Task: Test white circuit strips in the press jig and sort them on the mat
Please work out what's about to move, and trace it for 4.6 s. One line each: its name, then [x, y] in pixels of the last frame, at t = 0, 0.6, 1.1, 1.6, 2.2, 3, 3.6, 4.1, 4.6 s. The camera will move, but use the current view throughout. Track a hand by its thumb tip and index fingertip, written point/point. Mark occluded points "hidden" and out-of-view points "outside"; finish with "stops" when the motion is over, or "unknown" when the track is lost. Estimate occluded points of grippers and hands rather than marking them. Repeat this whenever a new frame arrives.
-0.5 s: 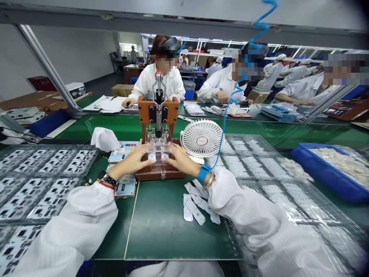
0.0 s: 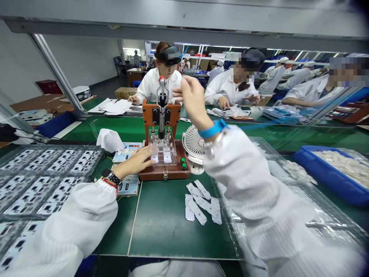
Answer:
red-handled press lever: [162, 79] [161, 121] stops
white desk fan: [195, 142] [195, 142] [195, 142] [204, 142] stops
left hand: [156, 160]/[158, 152] [129, 185]/[131, 157] [124, 185]/[128, 160] [121, 187]/[129, 160] [122, 187]/[129, 160] [101, 186]/[106, 169] unknown
right hand: [176, 81]/[172, 86] [165, 131]/[153, 128] [233, 140]/[246, 129] [207, 150]/[210, 143] [206, 151]/[209, 142] [212, 164]/[216, 159] [202, 175]/[207, 167] [200, 175]/[207, 166] [207, 173]/[211, 166]

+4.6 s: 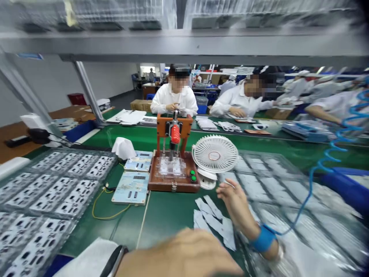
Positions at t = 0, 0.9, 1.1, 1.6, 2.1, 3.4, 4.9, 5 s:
red-handled press lever: [175, 133] [175, 133] [175, 133] [175, 133] [175, 133] [175, 93] [177, 96] [177, 96]
white circuit strip: [164, 167] [164, 167] [164, 167] [164, 167] [164, 167] [164, 167] [167, 170] [168, 174]
white circuit strip: [176, 168] [176, 168] [176, 168] [176, 168] [176, 168] [176, 168] [174, 171] [186, 181]
white circuit strip: [199, 222] [191, 221] [188, 215] hidden hidden [180, 225] [196, 229] [196, 229]
white circuit strip: hidden [199, 209] [199, 208] [206, 212] [200, 216] [191, 221] stops
white circuit strip: [214, 224] [214, 224] [214, 224] [220, 235] [217, 219] [209, 211] hidden hidden
left hand: outside/[229, 259] [195, 229]/[195, 201] [191, 226]/[191, 201] [204, 231]/[207, 206] [194, 225]/[202, 214] [184, 239]/[192, 209] [193, 231]/[188, 200] [195, 232]/[190, 201]
right hand: [220, 188]/[224, 181] [207, 215]/[204, 205] [208, 215]/[204, 202] [225, 245]/[213, 228] [221, 223]/[220, 217] [176, 83]/[176, 83] [162, 179]/[162, 165] [163, 187]/[162, 171]

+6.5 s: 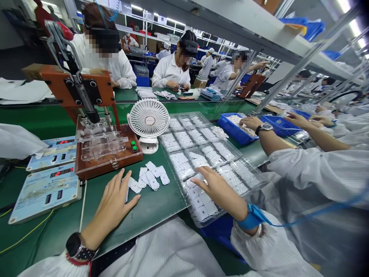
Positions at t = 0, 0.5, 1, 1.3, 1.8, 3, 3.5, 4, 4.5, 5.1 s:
white circuit strip: [126, 192] [120, 190] [110, 199] [107, 199] [89, 147] [91, 146] [92, 146] [94, 147] stops
white circuit strip: [134, 185] [134, 185] [124, 174] [114, 143] stops
left hand: [137, 192]/[131, 172] [129, 194]/[125, 173] [121, 209]/[117, 190] [124, 211]/[125, 184] [103, 148]/[101, 137] [102, 151]/[104, 133] [104, 151]/[107, 131] [101, 150]/[104, 140] [102, 150]/[104, 139] [87, 144]/[91, 133]
right hand: [194, 179]/[194, 173] [166, 187]/[158, 185] [123, 188]/[113, 167] [112, 152]/[104, 139] [110, 150]/[104, 140] unknown

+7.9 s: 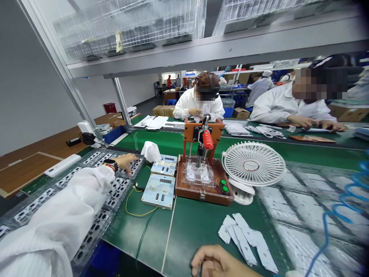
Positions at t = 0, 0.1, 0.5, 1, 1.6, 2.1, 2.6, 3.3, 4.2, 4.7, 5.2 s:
red-handled press lever: [208, 139] [208, 139] [208, 139] [208, 139] [208, 139] [208, 139] [208, 139] [208, 139] [211, 97] [206, 102] [206, 102]
white circuit strip with black cutouts: hidden hidden [136, 163] [135, 163] [131, 153] [215, 247] [211, 230] [199, 224] [204, 230] stops
white circuit strip with black cutouts: hidden hidden hidden [135, 164] [130, 152] [208, 247] [208, 237] [203, 223] hidden hidden [206, 224]
white circuit strip: [226, 229] [226, 229] [226, 229] [226, 229] [226, 229] [226, 229] [224, 228] [218, 228] [221, 228] stops
left hand: [130, 173]/[139, 160] [129, 172]/[138, 159] [133, 166]/[138, 158] [136, 167]/[136, 162] [136, 155]/[129, 153] [212, 235]/[214, 239] [207, 227]/[208, 207] [194, 236]/[209, 212] [225, 249]/[221, 220] [227, 246]/[220, 216] [215, 267]/[218, 222]
right hand: [203, 273]/[195, 270] [202, 274]/[194, 268] outside/[194, 267] outside/[193, 271] [278, 240]/[256, 226] [250, 250]/[233, 228] [243, 237]/[226, 225] [227, 254]/[207, 210] [215, 79]/[207, 86] [221, 165]/[219, 164] [197, 177]/[192, 170]

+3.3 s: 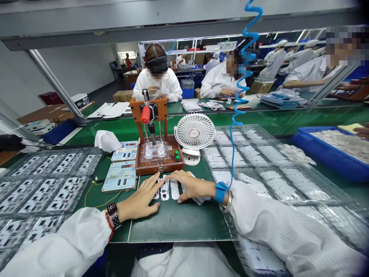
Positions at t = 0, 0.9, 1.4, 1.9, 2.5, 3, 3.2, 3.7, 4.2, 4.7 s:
red-handled press lever: [145, 115] [137, 68] [144, 78] stops
white circuit strip: [148, 152] [148, 152] [148, 152] [148, 152] [148, 153] [155, 146] [157, 147] [156, 147] [162, 146] [320, 221]
white circuit strip: [161, 150] [161, 150] [161, 150] [160, 151] [156, 153] [159, 147] [160, 148] [159, 147] [165, 147] [334, 230]
left hand: [156, 203]/[166, 179] [179, 201]/[177, 182] [180, 199]/[175, 180] [171, 217]/[173, 185] [169, 203]/[171, 184] [168, 200]/[170, 183] [169, 200]/[169, 184] [169, 201]/[169, 183] [167, 197]/[166, 182] [165, 198]/[167, 182]
right hand: [180, 204]/[165, 179] [133, 46]/[130, 56] [170, 138]/[169, 138] [153, 154]/[150, 149] [149, 161]/[146, 155] [158, 150]/[155, 146] [160, 151]/[154, 143] [157, 152]/[154, 149] [166, 147]/[160, 146] [304, 220]/[295, 208]

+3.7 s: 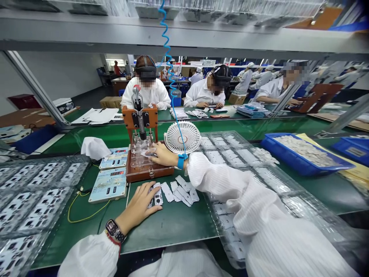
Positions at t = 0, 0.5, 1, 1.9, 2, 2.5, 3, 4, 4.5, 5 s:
white circuit strip: [147, 152] [154, 151] [282, 207] [269, 232] [269, 235] hidden hidden hidden hidden hidden
white circuit strip: [150, 152] [156, 152] [292, 214] [273, 238] [274, 242] hidden hidden hidden hidden hidden
white circuit strip with black cutouts: [150, 200] [150, 200] [150, 200] [150, 200] [150, 200] [144, 204] [136, 192] [140, 158] stops
white circuit strip with black cutouts: [158, 196] [158, 196] [158, 196] [158, 196] [158, 196] [160, 199] [162, 201] [154, 157] stops
left hand: [161, 205]/[160, 188] [159, 201]/[158, 187] [157, 203]/[159, 187] [154, 203]/[157, 187] [154, 203]/[156, 185] [151, 210]/[149, 190] [145, 197]/[141, 179] [144, 161]/[145, 153] [141, 159]/[145, 151] [116, 167]/[117, 161]
right hand: [149, 158]/[145, 154] [158, 152]/[151, 151] [272, 209]/[265, 200] [280, 231]/[256, 223] [282, 227]/[257, 221] [155, 210]/[153, 188] [161, 213]/[156, 193] [152, 162]/[151, 151] [151, 161]/[150, 154] [152, 81]/[146, 86]

